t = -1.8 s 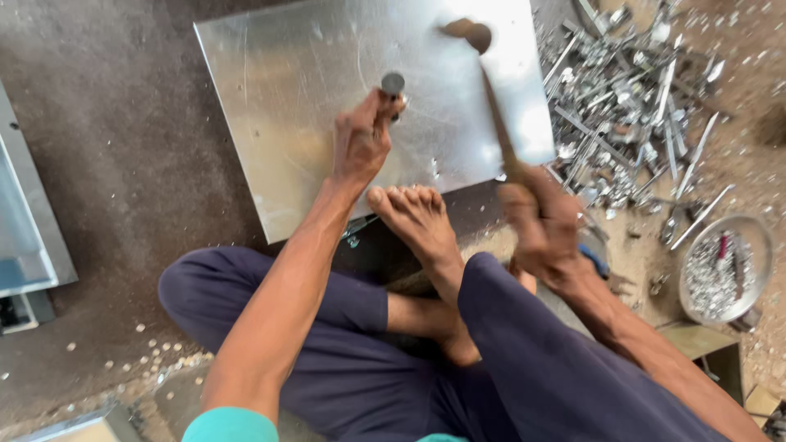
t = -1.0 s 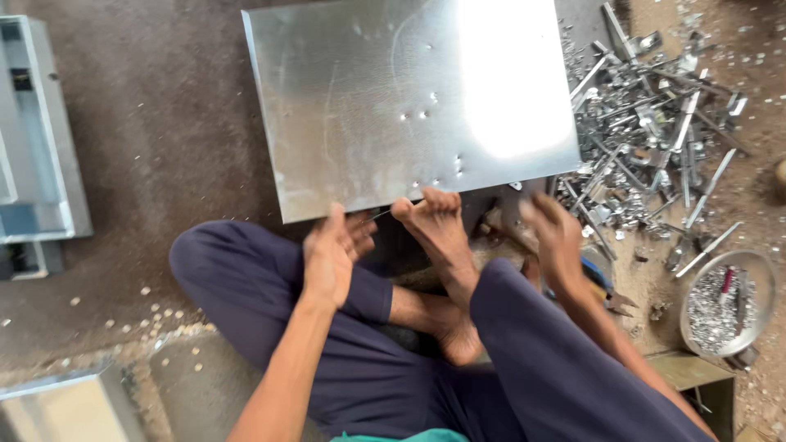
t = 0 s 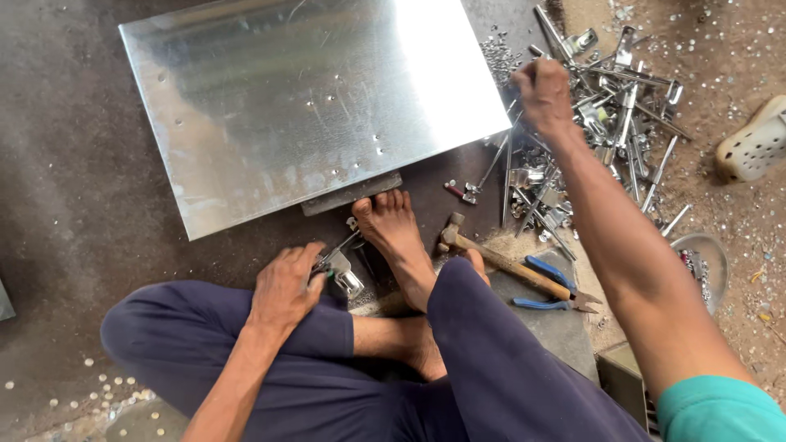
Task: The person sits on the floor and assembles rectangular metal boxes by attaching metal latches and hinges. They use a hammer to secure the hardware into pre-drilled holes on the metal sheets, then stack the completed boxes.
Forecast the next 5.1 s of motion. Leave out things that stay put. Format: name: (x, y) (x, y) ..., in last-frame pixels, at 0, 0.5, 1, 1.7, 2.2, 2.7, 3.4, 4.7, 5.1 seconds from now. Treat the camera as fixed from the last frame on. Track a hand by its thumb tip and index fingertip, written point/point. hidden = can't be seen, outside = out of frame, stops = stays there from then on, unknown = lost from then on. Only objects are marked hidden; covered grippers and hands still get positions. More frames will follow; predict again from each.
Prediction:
shallow rectangular sheet-metal box lid: (313, 104) (313, 104) (313, 104) (313, 104) (313, 104) (313, 104) (313, 104) (241, 126) (213, 117)
steel latch rod with hasp plate: (339, 260) (309, 257) (303, 284) stops
small steel latch bracket: hidden hidden (365, 169) (374, 192) (371, 198) (342, 170) (332, 178) hidden hidden
rectangular steel anvil block: (351, 194) (351, 194) (351, 194) (351, 194) (351, 194) (351, 194) (351, 194) (351, 194) (327, 162)
left hand: (325, 275)/(324, 247) (295, 264)/(284, 251) (366, 189)/(366, 173) (365, 212)/(366, 197) (355, 211)/(359, 200) (328, 173)/(327, 167) (306, 224)/(304, 219) (275, 191)/(293, 186) (220, 154)/(239, 153)
right hand: (522, 72)/(524, 76) (530, 51)/(529, 52) (485, 109)/(477, 117) (398, 187)/(395, 177) (379, 187)/(379, 168) (361, 163)/(360, 152) (346, 220)/(331, 179) (331, 216)/(335, 190) (295, 166)/(332, 149)

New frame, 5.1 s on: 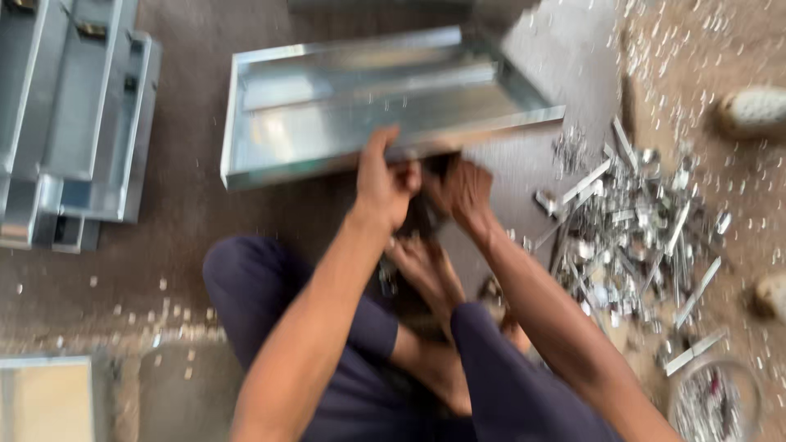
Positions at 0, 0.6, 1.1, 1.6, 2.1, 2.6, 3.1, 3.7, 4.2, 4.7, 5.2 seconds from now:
shallow rectangular sheet-metal box lid: (381, 108) (393, 119) (352, 124) (391, 114) (389, 131) (392, 127) (389, 118) (432, 110) (442, 114) (433, 115) (431, 110)
wooden-handled hammer: (497, 298) (497, 298) (497, 298) (528, 290) (490, 234) (631, 262) (489, 209) (544, 127) (502, 206) (688, 289) (542, 280)
rectangular steel anvil block: (440, 172) (444, 180) (448, 187) stops
left hand: (387, 131)/(393, 137) (426, 208)/(421, 212) (397, 194)/(386, 181) (412, 186)/(397, 167) (414, 185)/(404, 172) (418, 188)/(405, 173) (414, 181)/(399, 161) (446, 183)/(436, 174) (439, 179)/(427, 162) (434, 184)/(421, 167) (463, 187)/(461, 209)
right hand: (414, 166)/(441, 167) (510, 195)/(514, 192) (533, 312)/(556, 294) (428, 253)/(424, 241) (510, 269)/(500, 273) (567, 279)/(541, 268) (505, 234)/(501, 217) (516, 186)/(537, 180) (513, 243)/(521, 268) (522, 270)/(521, 251) (556, 315)/(571, 315)

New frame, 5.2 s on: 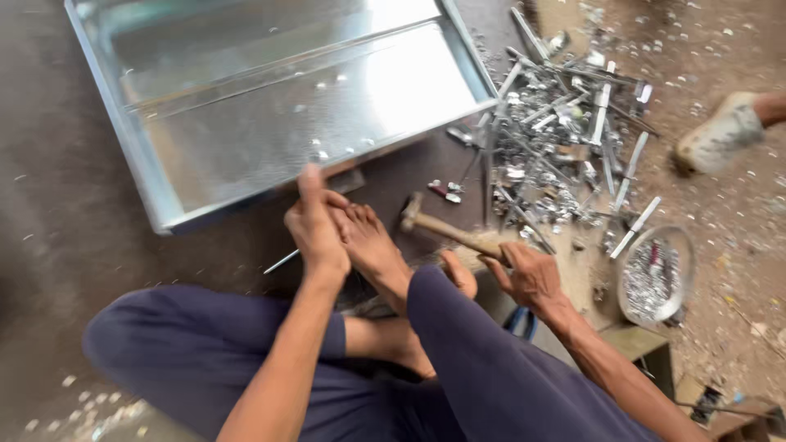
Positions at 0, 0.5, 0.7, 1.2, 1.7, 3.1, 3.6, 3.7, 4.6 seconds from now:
shallow rectangular sheet-metal box lid: (282, 92) (289, 78) (289, 78) (289, 78) (289, 78) (307, 33) (284, 11) (330, 76) (307, 84)
small steel latch staple: (453, 192) (465, 202) (437, 186) (420, 168) (411, 165) outside hidden hidden hidden
left hand: (336, 185)/(346, 207) (471, 195)/(472, 189) (440, 190)/(441, 173) (421, 175)/(417, 169) (409, 173)/(411, 167) outside (211, 44)/outside (246, 123)/(246, 98) (292, 190)/(291, 189)
right hand: (488, 265)/(503, 258) (491, 113)/(495, 108) (488, 103)/(488, 102) (486, 98)/(488, 109) (436, 168)/(434, 165) (245, 22)/outside (258, 63)/(267, 23) (318, 104)/(309, 101) (372, 165)/(386, 158)

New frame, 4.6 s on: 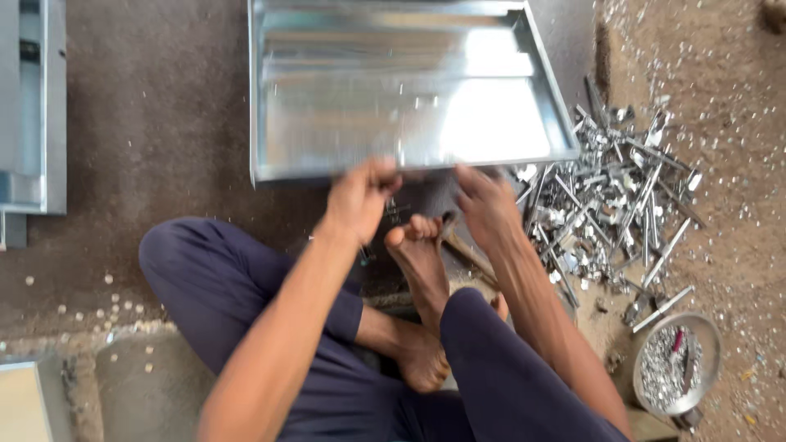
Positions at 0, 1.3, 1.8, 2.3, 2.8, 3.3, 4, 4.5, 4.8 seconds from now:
shallow rectangular sheet-metal box lid: (405, 88) (409, 116) (414, 117) (409, 112) (416, 112) (425, 79) (438, 86) (411, 94) (417, 101)
wooden-handled hammer: (476, 260) (452, 218) (462, 205) (452, 208) (506, 269) (499, 238) (499, 238) (499, 238) (497, 246)
rectangular steel anvil block: hidden hidden hidden hidden hidden (411, 170) (396, 197) stops
left hand: (384, 163)/(382, 163) (391, 204)/(386, 199) (395, 200)/(389, 198) (388, 192)/(384, 183) (397, 193)/(389, 197) (385, 112)/(392, 115) (357, 138)/(357, 148) (342, 149)/(321, 143) (340, 152)/(320, 141)
right hand: (459, 163)/(469, 162) (471, 266)/(473, 248) (474, 245)/(474, 253) (482, 250)/(486, 260) (522, 295)/(529, 295) (364, 158)/(375, 111) (429, 168)/(433, 146) (472, 227)/(485, 193) (513, 290)/(519, 288)

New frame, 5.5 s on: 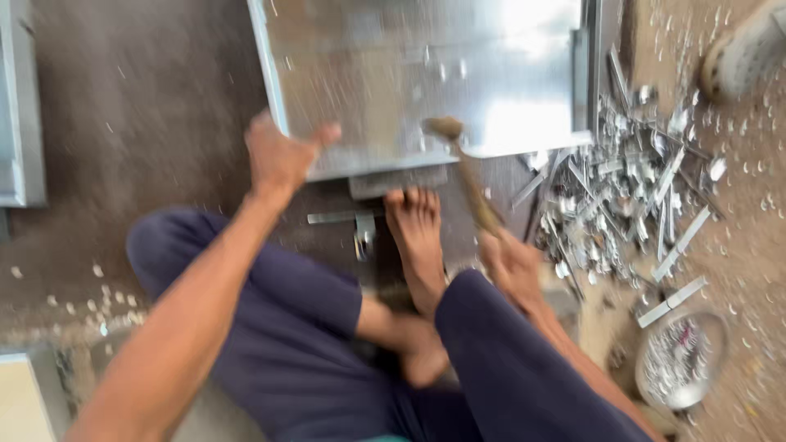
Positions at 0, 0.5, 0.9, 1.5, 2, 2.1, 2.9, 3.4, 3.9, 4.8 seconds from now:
shallow rectangular sheet-metal box lid: (424, 71) (416, 27) (458, 47) (387, 107) (404, 83) (397, 79) (406, 113) stops
wooden-handled hammer: (476, 196) (509, 212) (500, 256) (514, 254) (525, 253) stops
steel latch rod with hasp plate: (361, 226) (361, 226) (361, 226) (331, 218) (314, 214) (312, 213) (273, 167) (358, 95) (386, 113) (361, 86)
small steel latch bracket: hidden hidden hidden outside outside outside (320, 83) (320, 83) (320, 83) hidden
small steel latch staple: hidden hidden hidden outside (285, 15) (273, 11) (338, 122) stops
left hand: (337, 114)/(309, 96) (323, 101)/(288, 90) (431, 152)/(405, 121) (240, 66)/(262, 71) (375, 219)/(383, 198) (378, 213)/(388, 194) (289, 163)/(288, 150) (356, 99)/(351, 83) (460, 136)/(452, 133) (381, 88)/(379, 76)
right hand: (500, 228)/(492, 239) (513, 245)/(518, 250) (498, 237)/(509, 222) (482, 241)/(471, 207) (583, 86)/(549, 101) (582, 89)/(562, 100) (572, 122)/(571, 114) (566, 79)/(567, 79) (559, 52)/(561, 59) (393, 63)/(394, 68)

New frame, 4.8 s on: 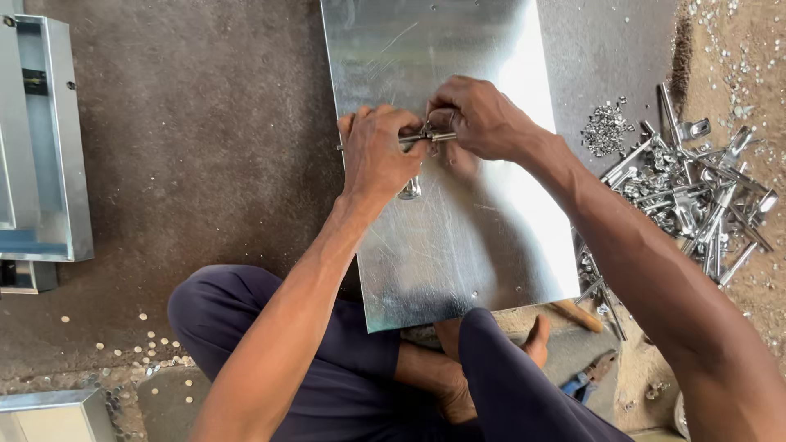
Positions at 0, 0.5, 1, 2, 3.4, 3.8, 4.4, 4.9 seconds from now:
shallow rectangular sheet-metal box lid: (448, 157) (448, 157) (448, 157) (448, 157) (448, 157) (439, 152) (738, 284) (466, 207)
steel latch rod with hasp plate: (409, 153) (409, 152) (403, 153) (401, 144) (405, 148) (403, 150) (468, 245) (515, 314)
left hand: (425, 141)/(423, 128) (425, 144)/(422, 132) (422, 142)/(423, 129) (418, 135)/(423, 106) (408, 96)/(404, 84) (373, 240)/(353, 162) outside (454, 351)/(512, 334)
right hand: (439, 115)/(439, 118) (444, 110)/(434, 103) (450, 134)/(445, 132) (437, 136)/(445, 116) (443, 142)/(434, 113) (448, 140)/(433, 116) outside (556, 266)/(532, 237)

